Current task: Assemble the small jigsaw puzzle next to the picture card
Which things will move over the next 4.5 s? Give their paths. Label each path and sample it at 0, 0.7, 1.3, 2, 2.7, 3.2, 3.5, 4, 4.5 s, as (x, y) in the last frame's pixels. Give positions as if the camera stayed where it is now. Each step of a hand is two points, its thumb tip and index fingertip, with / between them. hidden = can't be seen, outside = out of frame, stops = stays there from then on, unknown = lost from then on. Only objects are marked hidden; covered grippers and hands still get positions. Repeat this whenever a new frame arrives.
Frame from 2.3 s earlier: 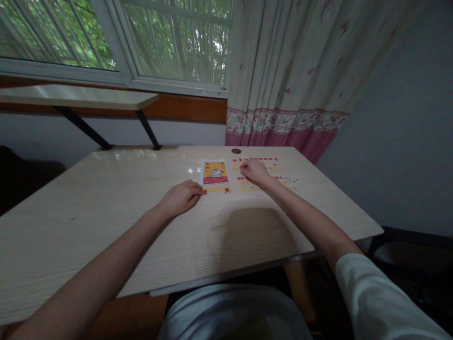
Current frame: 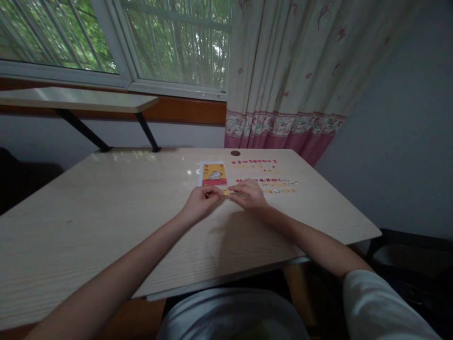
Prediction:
left hand: (222, 195)/(222, 197) (198, 191)/(200, 189) (200, 193)/(202, 191) stops
right hand: (227, 197)/(227, 190) (229, 199)/(230, 196) (228, 199)/(228, 195) (231, 199)/(227, 196) (231, 199)/(226, 196) (231, 199)/(226, 196) (246, 182)/(245, 182) (275, 171)/(274, 168) (272, 172)/(271, 171)

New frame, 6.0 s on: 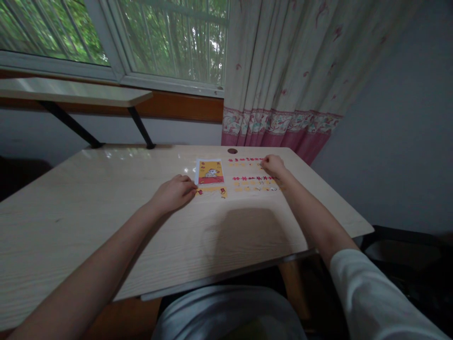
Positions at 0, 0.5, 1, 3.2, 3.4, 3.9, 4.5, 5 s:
small yellow puzzle piece with leaf marking: (260, 165) (258, 166) (257, 164) (223, 194) (224, 193) (225, 200) stops
left hand: (195, 190)/(196, 190) (195, 190)/(196, 190) (195, 190)/(197, 190) (218, 195)/(218, 197) (215, 193)/(217, 194) (211, 201)/(219, 199) stops
right hand: (262, 163)/(264, 163) (260, 169)/(261, 167) (257, 165)/(257, 164) (225, 197)/(223, 191) (228, 193)/(227, 188) (227, 202)/(227, 198) stops

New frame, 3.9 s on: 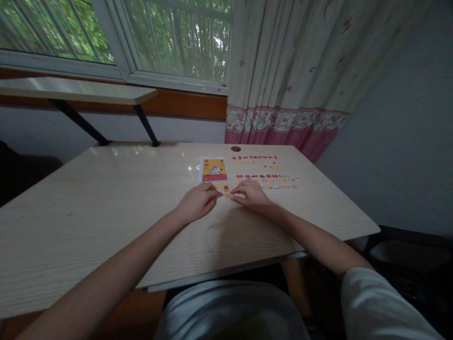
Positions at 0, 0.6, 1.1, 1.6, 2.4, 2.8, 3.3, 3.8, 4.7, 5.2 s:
small yellow puzzle piece with red spot: (265, 166) (265, 166) (265, 166) (265, 166) (265, 166) (265, 166) (265, 166) (259, 166) (250, 166) (220, 186)
left hand: (215, 198)/(222, 196) (216, 200)/(225, 198) (215, 201)/(225, 198) (214, 200)/(224, 196) (198, 187)/(201, 187) (199, 188)/(201, 188) (199, 188)/(201, 187) (198, 185)/(198, 186) (202, 186)/(204, 187) (218, 191)/(218, 193)
right hand: (230, 199)/(230, 195) (230, 199)/(230, 194) (231, 198)/(230, 196) (231, 199)/(230, 197) (231, 199)/(228, 197) (231, 199)/(228, 197) (236, 189)/(233, 189) (265, 169)/(262, 166) (253, 167)/(249, 167) (219, 187)/(219, 184)

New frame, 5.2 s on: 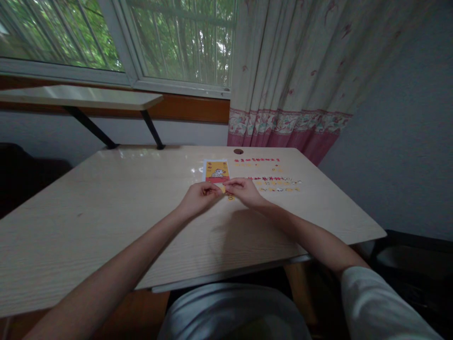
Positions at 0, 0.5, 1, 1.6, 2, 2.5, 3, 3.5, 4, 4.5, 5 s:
small yellow puzzle piece with red spot: (223, 188) (220, 192) (219, 190) (207, 194) stops
left hand: (221, 193)/(221, 195) (219, 191)/(216, 194) (216, 185)/(214, 188) (202, 190)/(205, 189) (205, 191)/(205, 190) (205, 192)/(205, 190) (206, 193)/(206, 188) (206, 194)/(208, 190) (206, 192)/(208, 188) stops
right hand: (222, 189)/(222, 186) (224, 194)/(221, 189) (224, 194)/(224, 189) (208, 198)/(208, 194) (207, 199)/(207, 194) (208, 198)/(208, 196) (223, 189)/(222, 189) (230, 193)/(228, 188) stops

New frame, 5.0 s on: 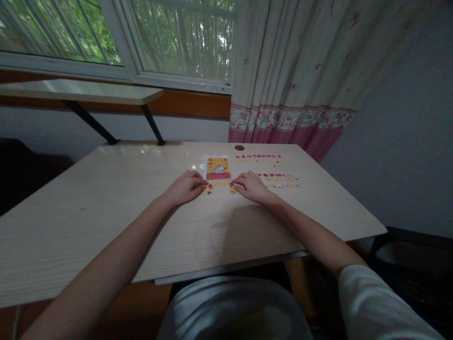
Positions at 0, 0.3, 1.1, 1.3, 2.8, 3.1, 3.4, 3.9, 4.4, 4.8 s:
small yellow patterned puzzle piece: (278, 162) (278, 162) (278, 162) (278, 162) (278, 161) (278, 162) (277, 162) (277, 161) (247, 162) (222, 184)
left hand: (206, 186)/(209, 185) (205, 186)/(208, 185) (206, 186)/(208, 185) (206, 187)/(208, 185) (205, 188)/(207, 185) (205, 187)/(207, 186) (205, 187)/(207, 186) (205, 188)/(208, 186) (208, 185)/(211, 186) (221, 187)/(220, 191)
right hand: (233, 186)/(232, 183) (233, 186)/(232, 183) (233, 187)/(232, 183) (233, 187)/(232, 184) (278, 165)/(278, 165) (279, 165)/(278, 164) (278, 164)/(278, 164) (278, 163)/(276, 163) (248, 164)/(247, 162) (223, 189)/(223, 187)

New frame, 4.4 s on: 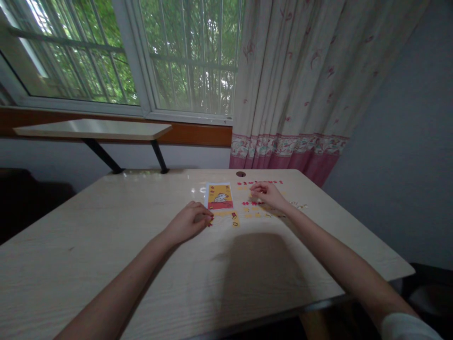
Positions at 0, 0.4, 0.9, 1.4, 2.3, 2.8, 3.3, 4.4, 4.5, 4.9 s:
small yellow patterned puzzle piece: (251, 193) (226, 219) (226, 221) (225, 217) (223, 224) (222, 228) (243, 202) hidden hidden hidden
left hand: (210, 218)/(213, 218) (225, 220)/(224, 224) (224, 221)/(222, 225) (224, 221)/(223, 217) (205, 230)/(209, 228) (213, 231)/(214, 228) (208, 227)/(212, 222) (199, 221)/(201, 221) (200, 220)/(201, 221) (216, 231)/(217, 227)
right hand: (251, 193)/(250, 191) (226, 223)/(226, 219) (229, 222)/(227, 222) (230, 218)/(230, 219) (236, 222)/(236, 222) (227, 229)/(226, 228) (246, 198)/(245, 201) (262, 191)/(260, 189) unknown

